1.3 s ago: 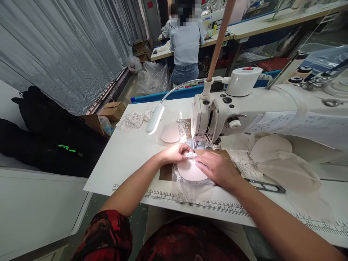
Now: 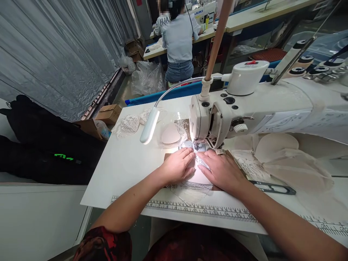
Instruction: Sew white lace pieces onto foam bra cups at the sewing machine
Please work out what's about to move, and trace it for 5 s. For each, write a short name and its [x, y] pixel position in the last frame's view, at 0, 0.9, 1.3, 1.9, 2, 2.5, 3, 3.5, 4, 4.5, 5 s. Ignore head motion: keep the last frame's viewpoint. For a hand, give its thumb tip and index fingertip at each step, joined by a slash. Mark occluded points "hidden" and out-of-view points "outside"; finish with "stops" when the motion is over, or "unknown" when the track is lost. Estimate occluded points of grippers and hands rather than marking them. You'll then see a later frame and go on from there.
foam bra cup with white lace: [195, 174] [190, 170] [189, 170] [184, 161] [184, 161] [185, 161] [185, 158] [184, 155] [181, 150] stops
left hand: [195, 168]/[197, 155] [195, 171]/[198, 157] [195, 171]/[197, 158] [186, 160]/[192, 152] [186, 161]/[193, 153] [188, 165]/[198, 156] [189, 162]/[197, 153] [189, 158]/[197, 152] [189, 158]/[194, 149] [188, 162]/[196, 156] [191, 162]/[196, 153]
right hand: [201, 163]/[198, 155] [207, 157]/[201, 154] stops

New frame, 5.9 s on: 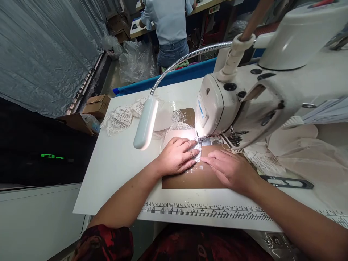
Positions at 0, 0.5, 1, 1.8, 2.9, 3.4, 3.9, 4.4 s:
foam bra cup with white lace: [182, 146] [183, 146] [183, 144] [179, 137] [184, 154] [182, 149] [177, 142] [175, 137]
left hand: [196, 162]/[199, 152] [196, 160]/[200, 151] [196, 156]/[201, 147] [194, 151]/[199, 141] [201, 164]/[202, 151] [196, 158]/[201, 150] [192, 152]/[198, 147] [187, 144]/[195, 139]
right hand: [213, 164]/[201, 160] [212, 165]/[202, 164] [214, 161]/[202, 157] [216, 155]/[201, 149] [212, 170]/[210, 170] [213, 166]/[206, 163] [210, 157]/[201, 151] [206, 156]/[201, 149]

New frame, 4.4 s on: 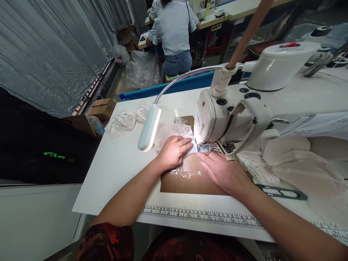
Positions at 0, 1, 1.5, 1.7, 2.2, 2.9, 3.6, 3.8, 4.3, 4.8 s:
foam bra cup with white lace: [175, 142] [184, 205] [181, 193] [178, 198] [181, 202] [183, 206] [189, 214] [189, 223] [193, 224] [193, 220]
black thread snips: [282, 192] [270, 194] [264, 195] [216, 182] [196, 177] [191, 178] [200, 182] [199, 189] [198, 188] [204, 183]
left hand: [186, 150]/[194, 145] [191, 193]/[194, 176] [185, 170]/[184, 164] [187, 172]/[185, 169] [191, 179]/[192, 178] [191, 183]/[193, 179] [175, 184]/[174, 174] [185, 191]/[185, 185] [195, 189]/[189, 192] [194, 189]/[197, 177]

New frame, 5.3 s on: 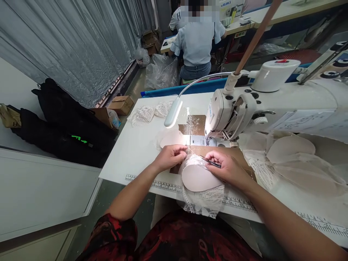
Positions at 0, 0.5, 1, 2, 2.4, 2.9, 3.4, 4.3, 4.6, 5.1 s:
foam bra cup with white lace: [200, 179] [210, 175] [228, 187] stops
foam bra cup with white lace: [170, 138] [182, 144] [187, 159] [192, 166] [192, 166] [192, 170] [196, 167] [199, 158] [196, 155] [195, 149]
black thread snips: [212, 162] [205, 167] [210, 154] [208, 148] [202, 151] [201, 153] [212, 155] [222, 155] [215, 157] [212, 158]
left hand: [187, 154]/[188, 148] [183, 142]/[182, 136] [192, 150]/[193, 148] [198, 153]/[199, 153] [199, 153]/[201, 152] [202, 158]/[200, 160] [197, 154]/[195, 155] [208, 169]/[211, 158] [196, 165]/[208, 158] [202, 159]/[206, 145]
right hand: [207, 163]/[206, 162] [216, 170]/[207, 168] [204, 155]/[203, 152] [206, 148]/[201, 146] [204, 153]/[200, 151] [201, 154]/[200, 154] [206, 155]/[213, 157] [220, 154]/[213, 156] [220, 157]/[208, 152] [221, 158]/[209, 150]

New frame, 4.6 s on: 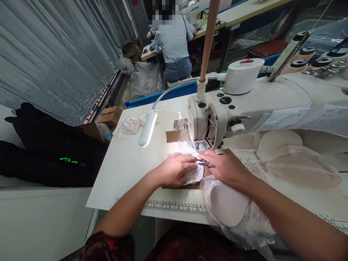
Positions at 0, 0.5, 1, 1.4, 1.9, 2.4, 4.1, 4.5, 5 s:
foam bra cup with white lace: [228, 206] [228, 206] [228, 206] [228, 206] [228, 206] [228, 206] hidden [170, 175] [149, 119]
foam bra cup with white lace: [186, 165] [185, 158] [185, 152] [183, 152] [181, 149] [181, 149] [179, 151] [148, 149] [124, 129]
black thread snips: [206, 163] [203, 164] [203, 164] [203, 165] [200, 167] [201, 167] hidden [178, 159] [163, 152]
left hand: [187, 176]/[198, 167] [193, 168]/[195, 152] [187, 163]/[196, 149] [187, 163]/[196, 153] [187, 159]/[194, 150] [189, 160]/[195, 153] [176, 150]/[180, 142] [147, 147]/[147, 147] [135, 130]/[130, 122]

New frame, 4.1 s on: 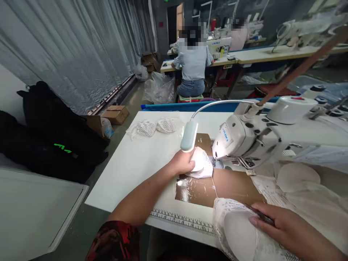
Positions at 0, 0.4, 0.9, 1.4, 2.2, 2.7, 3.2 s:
foam bra cup with white lace: hidden [191, 185] [166, 126] [165, 122] stops
foam bra cup with white lace: [199, 163] [168, 154] [141, 129] [138, 133] stops
black thread snips: hidden [203, 173] [185, 161] [172, 153] outside [303, 205] [343, 217]
foam bra cups with sheer mesh: [307, 188] [307, 188] [307, 188] [307, 188] outside outside [171, 197]
white lace pieces: [271, 192] [271, 192] [271, 192] [271, 192] [271, 192] [262, 193] [303, 193]
left hand: [194, 161]/[198, 155] [164, 152]/[165, 152] [151, 132]/[147, 123] [150, 139]/[145, 128] outside/[347, 255] outside [182, 196]/[181, 178]

